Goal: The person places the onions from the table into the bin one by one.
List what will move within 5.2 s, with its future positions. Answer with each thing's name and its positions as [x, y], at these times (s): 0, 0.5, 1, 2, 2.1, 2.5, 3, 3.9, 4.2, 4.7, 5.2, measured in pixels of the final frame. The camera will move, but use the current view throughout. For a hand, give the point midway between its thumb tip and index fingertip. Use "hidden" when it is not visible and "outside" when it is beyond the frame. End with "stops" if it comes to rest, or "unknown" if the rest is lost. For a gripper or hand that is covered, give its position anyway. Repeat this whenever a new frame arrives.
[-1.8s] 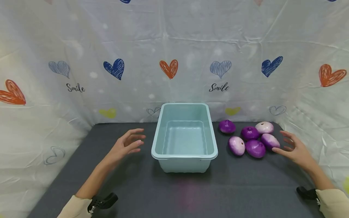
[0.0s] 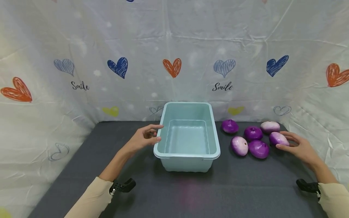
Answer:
purple and white onion: [279, 140] [275, 135] [266, 128] [240, 117] [238, 116] [230, 113] [216, 112] [182, 151] stops
right hand: [265, 138] [263, 132] [253, 125] [230, 116] [228, 115] [219, 112] [206, 111] [206, 113] [216, 115] [232, 124] [246, 136]

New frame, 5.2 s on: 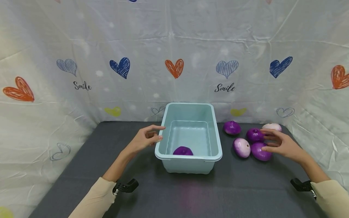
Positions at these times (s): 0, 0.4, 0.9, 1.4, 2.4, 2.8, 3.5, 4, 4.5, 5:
purple and white onion: [261, 151] [261, 151] [262, 152] [262, 152] [258, 134] [246, 128] [232, 121] [219, 116] [211, 116] [189, 139]
right hand: [249, 138] [251, 145] [249, 149] [249, 149] [246, 132] [235, 126] [221, 119] [211, 114] [201, 114] [199, 115]

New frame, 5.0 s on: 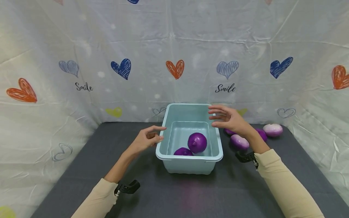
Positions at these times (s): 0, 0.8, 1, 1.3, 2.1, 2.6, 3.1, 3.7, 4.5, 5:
purple and white onion: [261, 134] [261, 134] [261, 134] [261, 134] [261, 134] [258, 137] [261, 138] [262, 136] [254, 130] [239, 121]
right hand: [200, 116] [223, 122] [228, 124] [239, 127] [246, 134] [242, 134] [245, 135] [249, 133] [243, 127] [229, 118]

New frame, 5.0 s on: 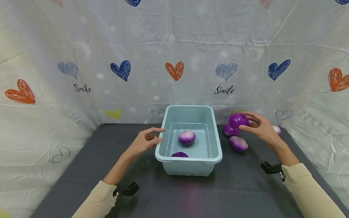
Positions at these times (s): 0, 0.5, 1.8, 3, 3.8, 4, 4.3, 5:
purple and white onion: [238, 122] [223, 116] [192, 150] stops
right hand: [228, 119] [214, 115] [206, 116] [228, 135] [224, 141] [225, 141] [225, 142] [231, 136]

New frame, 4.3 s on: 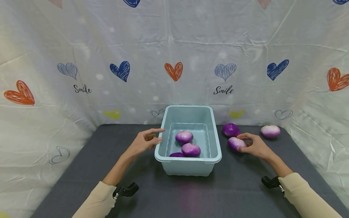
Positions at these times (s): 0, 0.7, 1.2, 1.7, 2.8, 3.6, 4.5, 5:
purple and white onion: [237, 144] [242, 139] [244, 133] [238, 120] [208, 112] [197, 135] stops
right hand: [225, 142] [231, 136] [233, 130] [229, 118] [201, 111] [204, 114] [221, 122] [221, 125]

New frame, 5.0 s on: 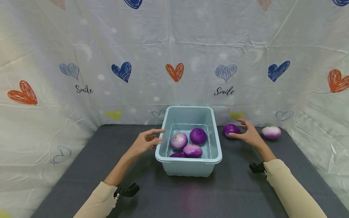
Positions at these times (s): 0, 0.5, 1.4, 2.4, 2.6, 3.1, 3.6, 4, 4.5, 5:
purple and white onion: [232, 131] [231, 131] [236, 132] [237, 129] [236, 127] [235, 125] [230, 120] [222, 117] [211, 117] [196, 141]
right hand: [222, 126] [219, 129] [225, 129] [229, 127] [228, 126] [227, 123] [223, 118] [215, 115] [204, 116] [208, 116]

